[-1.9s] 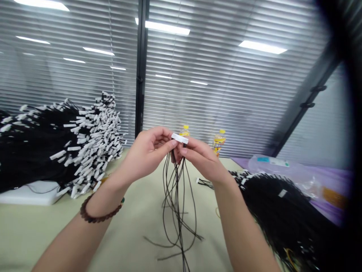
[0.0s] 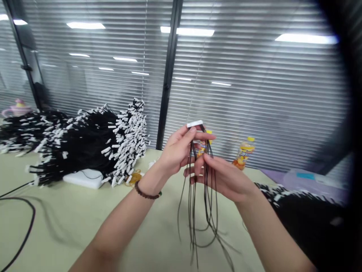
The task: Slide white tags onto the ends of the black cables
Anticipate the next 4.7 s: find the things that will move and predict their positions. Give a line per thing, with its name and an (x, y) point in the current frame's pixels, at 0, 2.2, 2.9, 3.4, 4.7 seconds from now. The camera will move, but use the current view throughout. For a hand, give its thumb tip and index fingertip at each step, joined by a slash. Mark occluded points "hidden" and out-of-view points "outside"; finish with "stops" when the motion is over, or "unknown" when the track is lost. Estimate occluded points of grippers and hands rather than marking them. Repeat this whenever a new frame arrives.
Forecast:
bunch of black cables with white connector: (199, 185) (176, 262) (178, 221) (175, 223) (178, 235)
small white tag: hidden hidden (181, 163) (177, 169) (187, 186)
left hand: (198, 130)/(206, 132) (175, 189)/(179, 190) (174, 178)/(174, 184) (173, 179)/(174, 185) (182, 186)/(185, 189)

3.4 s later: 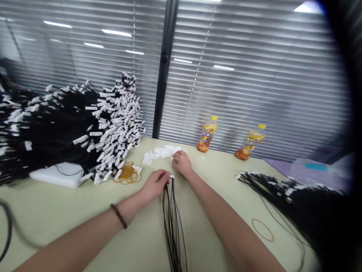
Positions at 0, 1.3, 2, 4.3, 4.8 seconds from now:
bunch of black cables with white connector: (173, 225) (176, 242) (175, 227) (165, 228) (164, 234)
small white tag: (174, 159) (187, 180) (187, 184) (172, 171) (171, 173)
left hand: (170, 173)/(171, 179) (181, 181)/(184, 184) (183, 181)/(183, 185) (171, 172)/(169, 172) (170, 173)/(169, 174)
right hand: (175, 160)/(172, 157) (191, 184)/(188, 178) (189, 187)/(186, 183) (243, 216)/(234, 195) unknown

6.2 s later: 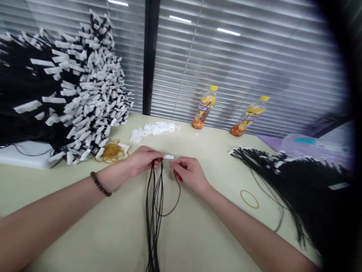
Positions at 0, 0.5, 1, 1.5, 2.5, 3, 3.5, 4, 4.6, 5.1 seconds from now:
bunch of black cables with white connector: (154, 215) (155, 215) (154, 214) (154, 209) (153, 205) (154, 206) (153, 208) (153, 209) (156, 202) (157, 199)
right hand: (174, 162)/(175, 171) (175, 161)/(176, 171) (174, 161)/(175, 171) (174, 159)/(173, 170) (177, 163)/(175, 167) (177, 163)/(174, 168) (178, 164)/(176, 168) (179, 167)/(178, 171) (178, 166)/(176, 171) (178, 162)/(176, 168)

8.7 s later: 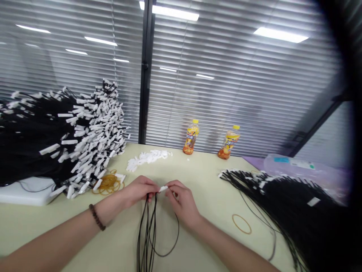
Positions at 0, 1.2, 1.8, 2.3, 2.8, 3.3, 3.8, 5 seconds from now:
left hand: (161, 189)/(160, 193) (162, 191)/(161, 197) (162, 190)/(161, 197) (162, 189)/(161, 196) (160, 186)/(160, 193) (160, 186)/(157, 193) (161, 186)/(157, 193) (160, 182)/(160, 185)
right hand: (170, 191)/(166, 195) (175, 191)/(168, 184) (176, 188)/(175, 172) (160, 198)/(157, 203) (164, 203)/(161, 201) (215, 158)/(204, 160) (240, 141)/(234, 138) (173, 189)/(173, 195)

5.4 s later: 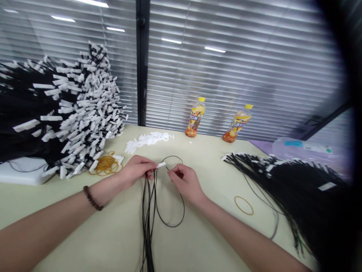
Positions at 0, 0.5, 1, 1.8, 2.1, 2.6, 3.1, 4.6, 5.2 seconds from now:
bunch of black cables with white connector: (149, 219) (149, 220) (146, 220) (143, 219) (143, 219) (144, 218) (144, 215) (136, 204) (142, 215)
small white tag: (161, 165) (161, 165) (163, 169) (163, 172) (163, 173) (163, 169) (162, 166) (157, 151) (162, 176)
left hand: (159, 165)/(159, 169) (159, 165)/(159, 168) (160, 169)/(158, 176) (161, 172)/(161, 178) (161, 173)/(161, 178) (160, 170)/(159, 175) (159, 167)/(160, 170) (150, 151)/(152, 154) (160, 173)/(158, 179)
right hand: (172, 172)/(173, 177) (172, 172)/(172, 177) (171, 175)/(173, 182) (171, 179)/(172, 184) (171, 178)/(172, 184) (170, 176)/(170, 180) (170, 176)/(168, 174) (175, 176)/(169, 170) (180, 169)/(178, 157)

